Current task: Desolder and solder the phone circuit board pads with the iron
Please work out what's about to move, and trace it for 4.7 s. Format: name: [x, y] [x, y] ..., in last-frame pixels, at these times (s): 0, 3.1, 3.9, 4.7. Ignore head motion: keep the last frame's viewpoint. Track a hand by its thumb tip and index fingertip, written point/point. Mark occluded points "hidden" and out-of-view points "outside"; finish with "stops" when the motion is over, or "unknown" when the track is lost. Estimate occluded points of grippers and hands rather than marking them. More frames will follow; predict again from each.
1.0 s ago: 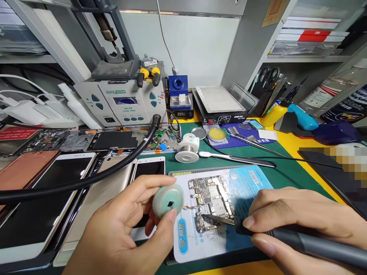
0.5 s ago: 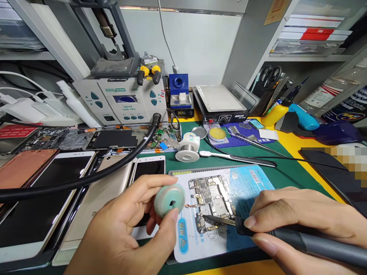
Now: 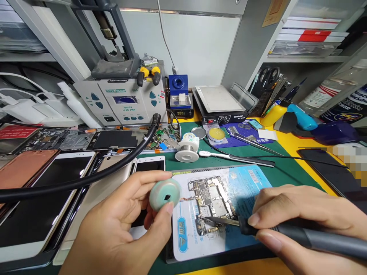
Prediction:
green desoldering wick spool: [165, 196] [178, 206] hidden hidden
gray soldering iron: [298, 236] [312, 167] [329, 162] [335, 175]
left hand: [176, 200]/[166, 181] [187, 213]/[178, 188] unknown
right hand: [248, 231]/[255, 235] [266, 171]/[259, 181] [266, 169]/[263, 182] [271, 192]/[264, 189]

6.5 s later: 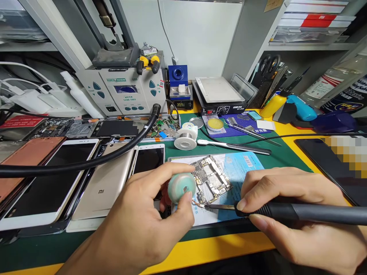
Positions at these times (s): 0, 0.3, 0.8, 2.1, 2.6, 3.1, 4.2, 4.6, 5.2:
green desoldering wick spool: [182, 188] [182, 189] [181, 190] [181, 194] [180, 194] [175, 194] [172, 188] [174, 189] [176, 191]
gray soldering iron: [290, 212] [290, 212] [290, 214] [294, 204] [293, 200] [291, 192] [288, 185] [287, 194] [287, 195]
left hand: [194, 193]/[194, 168] [186, 193]/[195, 178] [183, 193]/[196, 179] [184, 197]/[195, 181] [184, 196]/[196, 180] [179, 195]/[188, 184] [178, 189]/[180, 176] [182, 190]/[184, 178] [184, 191]/[187, 182]
right hand: [251, 213]/[247, 216] [250, 212]/[246, 215] [252, 212]/[246, 216] [250, 207]/[243, 211] [248, 205]/[241, 210] [243, 200]/[227, 203] [242, 196]/[233, 198] [239, 199]/[228, 203] [239, 199]/[230, 204]

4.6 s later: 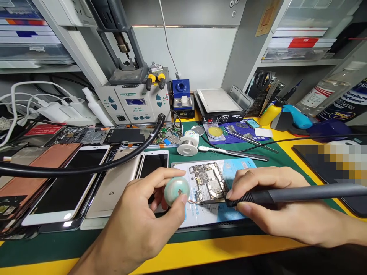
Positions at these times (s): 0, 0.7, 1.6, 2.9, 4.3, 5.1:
left hand: [184, 191]/[186, 181] [186, 192]/[189, 184] [183, 184]/[184, 177] [180, 184]/[183, 177] [185, 194]/[190, 184] [184, 193]/[189, 182]
right hand: [237, 201]/[226, 205] [236, 202]/[228, 205] [241, 207]/[234, 211] [240, 201]/[233, 206] [242, 204]/[237, 210] [239, 201]/[232, 204]

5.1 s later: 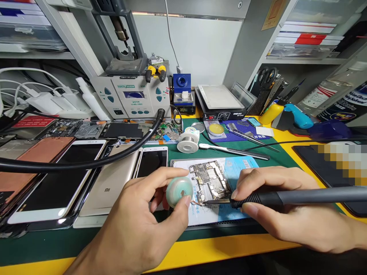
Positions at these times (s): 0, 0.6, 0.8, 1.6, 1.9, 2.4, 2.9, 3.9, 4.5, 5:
green desoldering wick spool: [179, 192] [180, 192] [179, 191] [178, 189] [177, 190] [179, 191] [177, 191] [172, 185] [176, 172] [175, 183]
gray soldering iron: [283, 197] [283, 197] [285, 196] [284, 195] [283, 193] [282, 196] [281, 194] [288, 179] [290, 166] [299, 166]
left hand: [184, 191]/[190, 180] [184, 194]/[189, 182] [185, 193]/[189, 181] [185, 190]/[191, 179] [183, 190]/[187, 179] [187, 192]/[191, 181] [184, 191]/[188, 178] [185, 183]/[179, 171] [185, 157]/[173, 182] [189, 172]/[170, 204]
right hand: [241, 200]/[234, 204] [242, 201]/[234, 205] [243, 200]/[236, 203] [240, 198]/[230, 201] [240, 197]/[230, 199] [239, 200]/[230, 202] [238, 196]/[227, 199] [240, 184]/[244, 190] [256, 164]/[255, 177] [258, 166]/[259, 180]

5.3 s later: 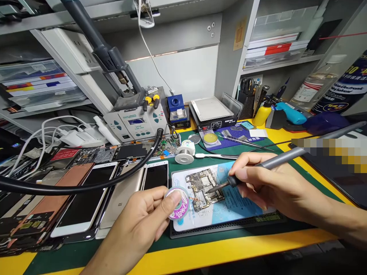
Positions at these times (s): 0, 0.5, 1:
green desoldering wick spool: [177, 204] [176, 206] [180, 221]
left hand: [185, 188]/[165, 222] [183, 194]/[165, 224] [162, 217]/[180, 213]

